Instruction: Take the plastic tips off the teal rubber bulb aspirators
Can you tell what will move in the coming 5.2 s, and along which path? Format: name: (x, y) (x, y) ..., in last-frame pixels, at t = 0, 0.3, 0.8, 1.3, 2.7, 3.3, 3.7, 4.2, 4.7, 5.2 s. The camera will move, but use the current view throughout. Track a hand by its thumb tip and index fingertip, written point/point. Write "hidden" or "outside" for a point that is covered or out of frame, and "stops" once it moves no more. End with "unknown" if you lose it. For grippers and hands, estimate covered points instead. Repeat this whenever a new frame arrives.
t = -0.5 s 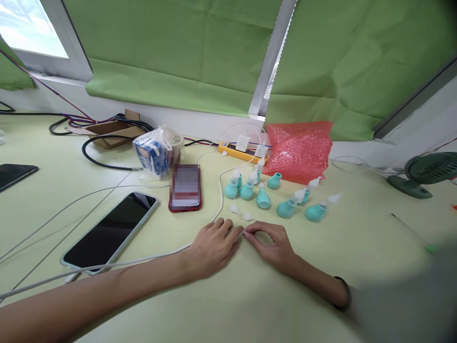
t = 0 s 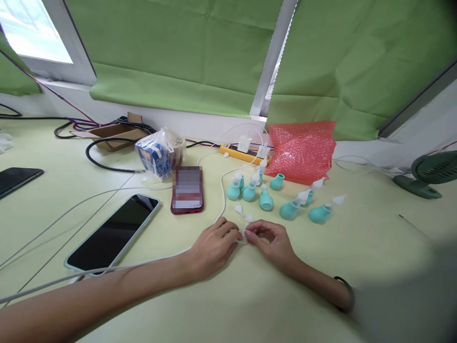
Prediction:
clear plastic tube: (243, 237) (242, 238) (236, 234) (235, 236) (238, 236) (235, 236) (233, 236) (236, 236) (240, 238) (241, 237)
left hand: (235, 240)/(241, 240) (234, 239)/(243, 240) (233, 239)/(236, 231) (233, 241)/(239, 232) (238, 241)/(240, 246) (232, 240)/(236, 236) (232, 240)/(239, 234) (235, 240)/(243, 236) (238, 243)/(239, 248) (237, 243)/(242, 239)
right hand: (246, 233)/(246, 235) (243, 234)/(243, 237) (240, 231)/(241, 233) (241, 232)/(240, 233) (242, 241)/(237, 238) (244, 243)/(238, 224) (242, 243)/(236, 236) (245, 243)/(238, 235) (246, 242)/(240, 236) (264, 208)/(261, 192)

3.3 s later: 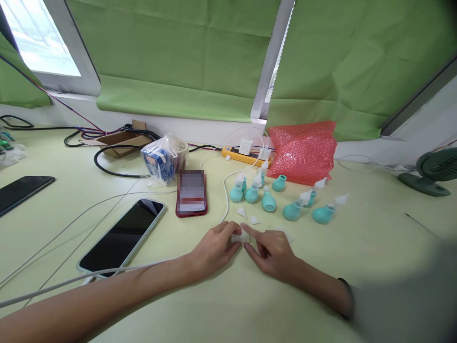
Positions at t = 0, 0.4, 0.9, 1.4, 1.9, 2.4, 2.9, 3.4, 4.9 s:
teal rubber bulb: (243, 185) (243, 185) (243, 185) (243, 185) (243, 185) (243, 185) (245, 185) (251, 209) (233, 236)
clear plastic tube: (239, 237) (237, 238) (240, 238) (244, 240) (245, 239) (245, 237) (238, 235) (227, 216) (250, 227)
left hand: (237, 242)/(240, 237) (237, 242)/(243, 235) (240, 242)/(247, 238) (243, 244)/(243, 249) (242, 244)/(246, 241) (240, 243)/(245, 241) (236, 242)/(244, 230) (229, 221)/(226, 216) (231, 248)/(242, 232)
right hand: (248, 245)/(242, 226) (246, 245)/(240, 238) (250, 244)/(242, 237) (250, 244)/(244, 238) (267, 209)/(263, 193) (249, 178)/(242, 166) (245, 183)/(247, 180) (258, 207)/(258, 204) (257, 230)/(254, 227)

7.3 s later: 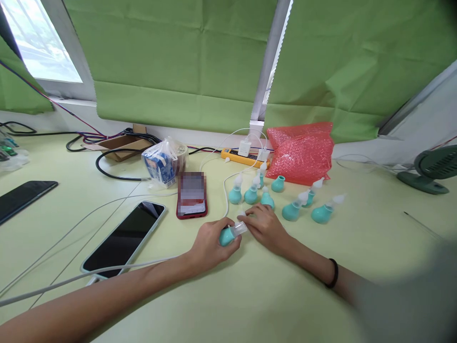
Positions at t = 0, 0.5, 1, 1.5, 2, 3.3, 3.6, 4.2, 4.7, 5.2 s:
teal rubber bulb: (226, 236) (225, 238) (225, 242) (226, 244) (226, 233) (236, 220) (231, 217) (226, 209) stops
clear plastic tube: (240, 229) (239, 231) (239, 235) (238, 236) (238, 226) (238, 213) (230, 208) (226, 200) stops
white cone-shaped tip: (241, 213) (253, 231) (249, 233) (246, 234) (248, 223) (240, 206) (229, 199) (228, 193) stops
left hand: (239, 237)/(237, 229) (241, 238)/(238, 230) (242, 241)/(238, 231) (242, 241)/(241, 231) (241, 233)/(239, 223) (238, 226)/(234, 217) (234, 219)/(225, 213) (226, 213)/(224, 197) (237, 250)/(249, 249) (240, 253)/(246, 251)
right hand: (248, 221)/(238, 219) (258, 232)/(249, 229) (253, 237)/(247, 233) (252, 239)/(247, 237) (249, 225)/(247, 221) (245, 217)/(237, 212) (245, 222)/(239, 217) (242, 223)/(234, 214) stops

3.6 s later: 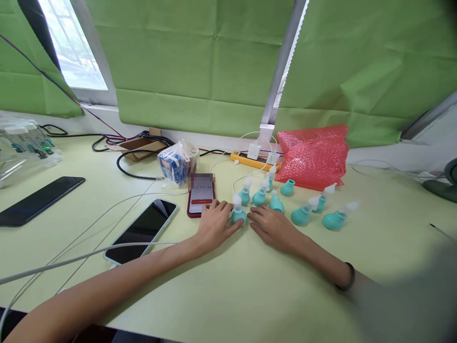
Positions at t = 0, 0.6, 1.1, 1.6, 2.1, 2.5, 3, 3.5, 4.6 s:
left hand: (241, 220)/(234, 213) (234, 214)/(232, 198) (245, 249)/(257, 249) (247, 253)/(253, 251) (247, 253)/(252, 250) (247, 253)/(252, 250) (248, 253)/(251, 250) (248, 254)/(250, 251) (249, 245)/(259, 235)
right hand: (252, 223)/(247, 218) (250, 224)/(242, 215) (246, 226)/(241, 216) (247, 224)/(243, 216) (247, 221)/(244, 219) (248, 219)/(247, 217) (248, 220)/(246, 217) (247, 222)/(242, 215) (299, 219)/(296, 213)

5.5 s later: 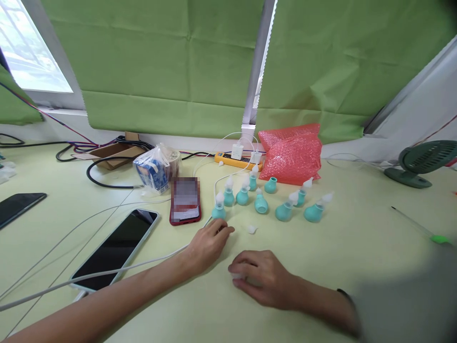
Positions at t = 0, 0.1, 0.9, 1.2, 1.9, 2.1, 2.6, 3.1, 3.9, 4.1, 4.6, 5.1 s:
clear plastic tube: (238, 274) (234, 272) (235, 231) (234, 235) (234, 235) (234, 236) (236, 236) (239, 236) (238, 235) (235, 237) (234, 239) (233, 240)
white cone-shaped tip: (252, 230) (252, 230) (238, 226) (238, 230) (238, 229) (237, 229) (238, 229) (240, 228) (240, 228) (242, 229) (243, 238) (241, 240)
left hand: (227, 233)/(234, 232) (225, 232)/(233, 231) (231, 237)/(234, 232) (228, 236)/(234, 230) (228, 237)/(226, 224) (230, 239)/(226, 225) (230, 238)/(238, 235) (224, 242)/(242, 236) (226, 247)/(240, 233) (224, 240)/(230, 231) (237, 248)/(240, 239) (235, 250)/(237, 239)
right hand: (240, 276)/(232, 272) (234, 273)/(228, 269) (235, 237)/(240, 225) (234, 238)/(241, 231) (237, 231)/(241, 230) (237, 233)/(241, 231) (237, 230)/(240, 230) (239, 230)/(241, 230) (238, 230)/(242, 230) (240, 231)/(246, 231) (239, 247)/(250, 246) (239, 247)/(248, 245)

